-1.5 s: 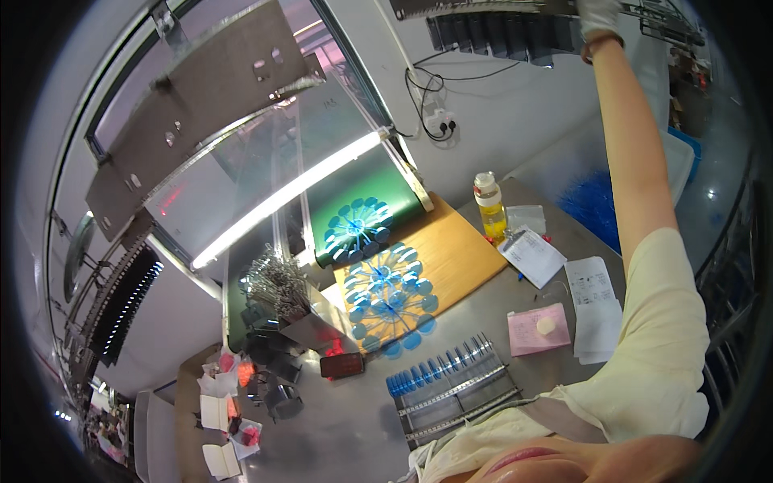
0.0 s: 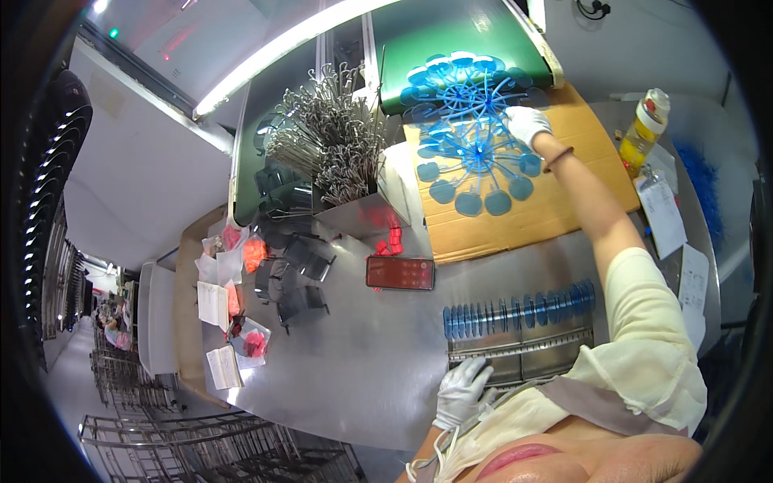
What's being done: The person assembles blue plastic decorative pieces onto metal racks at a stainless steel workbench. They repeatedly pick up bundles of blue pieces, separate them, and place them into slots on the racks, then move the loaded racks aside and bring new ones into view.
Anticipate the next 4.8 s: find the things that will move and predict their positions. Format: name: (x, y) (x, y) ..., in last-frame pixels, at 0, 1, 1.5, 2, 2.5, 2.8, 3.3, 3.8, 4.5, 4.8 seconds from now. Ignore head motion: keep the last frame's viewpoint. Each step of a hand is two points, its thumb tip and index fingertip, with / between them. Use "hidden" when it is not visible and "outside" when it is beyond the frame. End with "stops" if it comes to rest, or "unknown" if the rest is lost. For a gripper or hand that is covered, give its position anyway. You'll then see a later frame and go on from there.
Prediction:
bunch of blue plastic lens wheels: (465, 97) (497, 354) (454, 446) (360, 451) (352, 436) (335, 440) (347, 451) outside outside (399, 482)
left hand: (492, 390)/(489, 368) (498, 369)/(459, 307) outside/(498, 431) outside (396, 470)/(370, 460) (323, 467)/(334, 447) outside/(360, 468) outside outside (402, 481)/(411, 479)
right hand: (502, 121)/(506, 120) (540, 365)/(547, 350) (454, 458)/(443, 444) (441, 454)/(442, 436) (424, 443)/(418, 417) (445, 431)/(441, 430) (458, 431)/(457, 428) outside (470, 475)/outside outside

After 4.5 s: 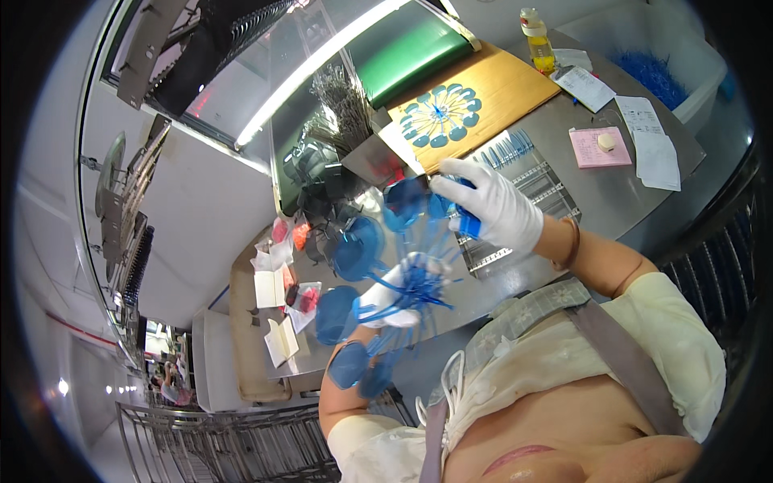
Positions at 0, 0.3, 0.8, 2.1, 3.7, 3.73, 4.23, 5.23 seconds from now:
bunch of blue plastic lens wheels: (414, 284) (413, 266) (435, 242) (407, 268) (423, 228) (426, 225) (473, 226) hidden
stack of blue lenses: (467, 221) (482, 258) (470, 290) (457, 327) (574, 142) (574, 146) (584, 137) (584, 137)
left hand: (419, 324)/(431, 266) (417, 269)/(412, 226) (440, 249)/(453, 254) (409, 266)/(407, 232) (422, 227)/(391, 209) (428, 226)/(397, 207) (459, 237)/(466, 185) (461, 312)/(454, 303)
right hand: (459, 218)/(443, 195) (477, 258)/(458, 252) (475, 300)/(467, 291) (461, 325)/(436, 315) (578, 145)/(574, 136) (579, 147)/(575, 139) (506, 221)/(491, 213) (460, 120)/(462, 120)

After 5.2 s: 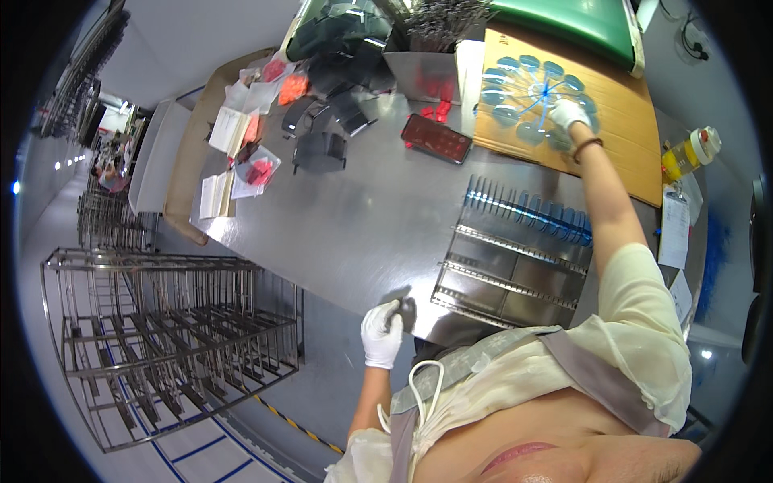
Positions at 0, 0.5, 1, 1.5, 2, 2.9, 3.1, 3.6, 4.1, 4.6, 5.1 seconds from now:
blue plastic lens wheel: (541, 99) (546, 242) (471, 260) hidden hidden hidden (484, 283) stops
slotted metal rack: hidden hidden hidden hidden hidden (267, 317) (264, 297) (276, 255) (336, 243) (314, 241) (314, 241)
dark lens cluster on ring sprue: (324, 127) (324, 127) (324, 127) (324, 127) (324, 127) (324, 127) (324, 127) (324, 127) (339, 136) (257, 152) (228, 174)
left hand: (397, 316)/(396, 305) (310, 311)/(310, 305) (246, 346)/(246, 343) (254, 317)/(245, 315) (258, 298)/(247, 293) (266, 318)/(268, 314) (260, 314)/(261, 315) (261, 264)/(264, 246) (327, 174)/(330, 133) (240, 231)/(226, 199) (231, 200)/(205, 175)
right hand: (553, 111)/(555, 110) (577, 267)/(585, 256) (480, 216)/(499, 197) (281, 268)/(267, 243) (304, 263)/(288, 240) (270, 268)/(256, 249) (257, 271)/(255, 257) (288, 260)/(299, 253) (356, 252)/(372, 245) (292, 172)/(313, 123) (252, 198)/(264, 175)

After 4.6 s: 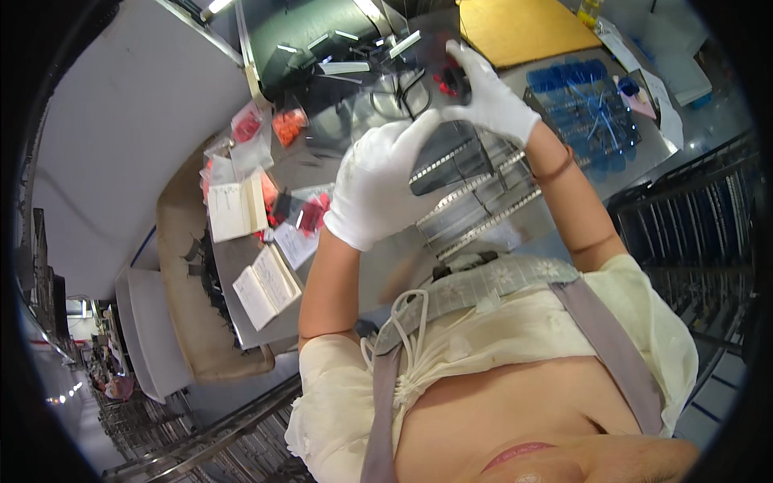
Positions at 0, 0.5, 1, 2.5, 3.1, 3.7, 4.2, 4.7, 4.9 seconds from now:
dark lens cluster on ring sprue: (396, 97) (340, 164) (294, 196) (310, 204) (393, 241) hidden hidden hidden hidden
dark lens cluster on ring sprue: hidden hidden (354, 134) (354, 134) (354, 134) (354, 134) (372, 77) (367, 90) (363, 114)
curved dark visor lens: hidden hidden (433, 168) (419, 197) stops
curved dark visor lens: hidden hidden hidden (445, 172) (442, 179) (437, 189) stops
curved dark visor lens: hidden hidden hidden hidden (428, 218) (456, 176) stops
left hand: (440, 183)/(439, 117) (398, 159)/(348, 138) (312, 197)/(252, 187) (331, 217)/(295, 193) (405, 247)/(413, 212) (300, 156)/(314, 143) (370, 76)/(378, 79) (349, 102)/(355, 94) (377, 126)/(371, 101)
right hand: (443, 103)/(448, 47) (398, 168)/(399, 135) (453, 196)/(447, 192) (455, 195)/(455, 180) (437, 237)/(391, 180) (460, 193)/(472, 176) (432, 194)/(434, 152) (457, 146)/(468, 95) (467, 103)/(489, 43)

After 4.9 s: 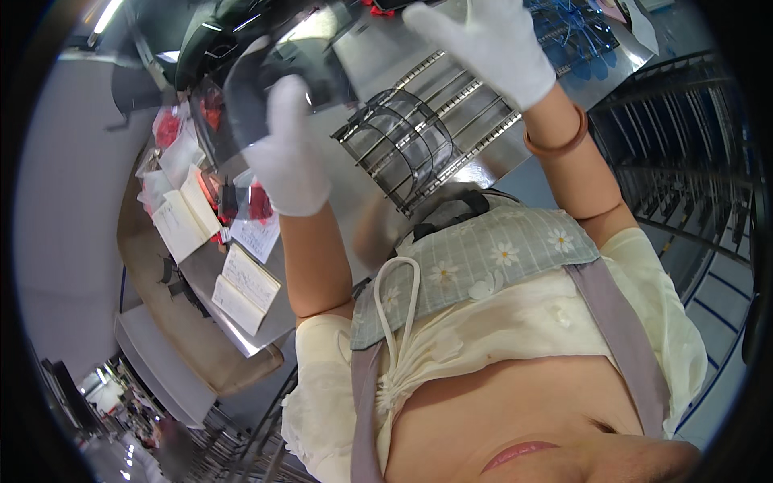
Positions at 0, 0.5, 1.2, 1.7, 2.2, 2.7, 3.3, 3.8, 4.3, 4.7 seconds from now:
dark lens cluster on ring sprue: (248, 78) (348, 35) (421, 343) (441, 137) (605, 282) (480, 157) (425, 169) (409, 192) hidden hidden
curved dark visor lens: hidden (458, 74) (422, 86) (426, 95) (429, 105) stops
curved dark visor lens: hidden hidden hidden hidden (444, 64) (441, 76) (438, 74) (449, 91) stops
curved dark visor lens: hidden hidden hidden hidden hidden hidden hidden (463, 155) (461, 65) (468, 70)
left hand: (294, 80)/(279, 50) (402, 38)/outside (270, 125)/(174, 144) (457, 133)/(445, 76) (287, 136)/(246, 114) (308, 128)/(280, 102) (306, 140)/(313, 115) (449, 202)/(470, 162) (166, 203)/(170, 154) (282, 67)/(241, 77)
right hand: (416, 17)/outside (371, 74)/(355, 12) (436, 102)/(428, 95) (449, 96)/(421, 38) (463, 85)/(457, 85) (451, 84)/(453, 42) (455, 87)/(453, 90) (478, 157)/(410, 79) (478, 80)/(473, 75) (484, 88)/(482, 82)

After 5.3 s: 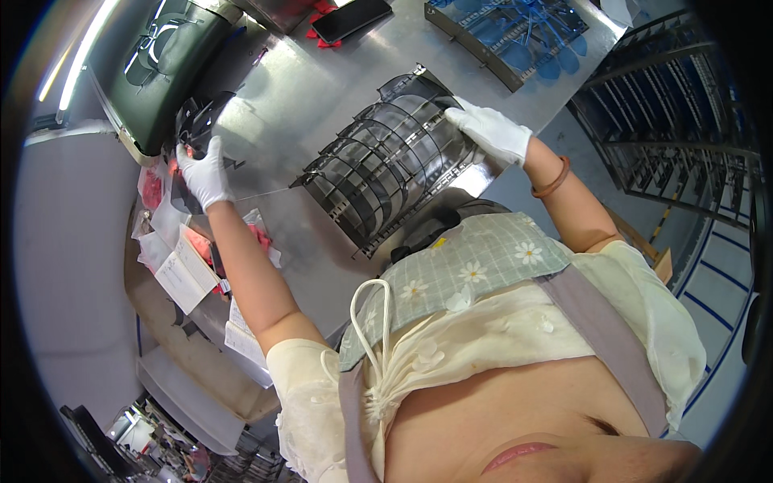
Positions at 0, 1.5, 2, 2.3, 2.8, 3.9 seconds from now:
dark lens cluster on ring sprue: (199, 139) (491, 35) (160, 237) (189, 302) (257, 307) hidden
curved dark visor lens: (426, 103) (430, 134) (430, 134) (430, 134) (430, 134) hidden
curved dark visor lens: hidden (540, 116) (414, 55) (423, 80) (406, 90) hidden
left hand: (216, 136)/(182, 144) (311, 211)/(200, 209) (181, 190)/(126, 199) (179, 300)/(171, 291) (245, 318)/(274, 297) outside
right hand: (446, 111)/(445, 103) (458, 12)/outside (444, 78)/(426, 49) (443, 97)/(434, 89) (406, 104)/(401, 46) (388, 166)/(360, 123)

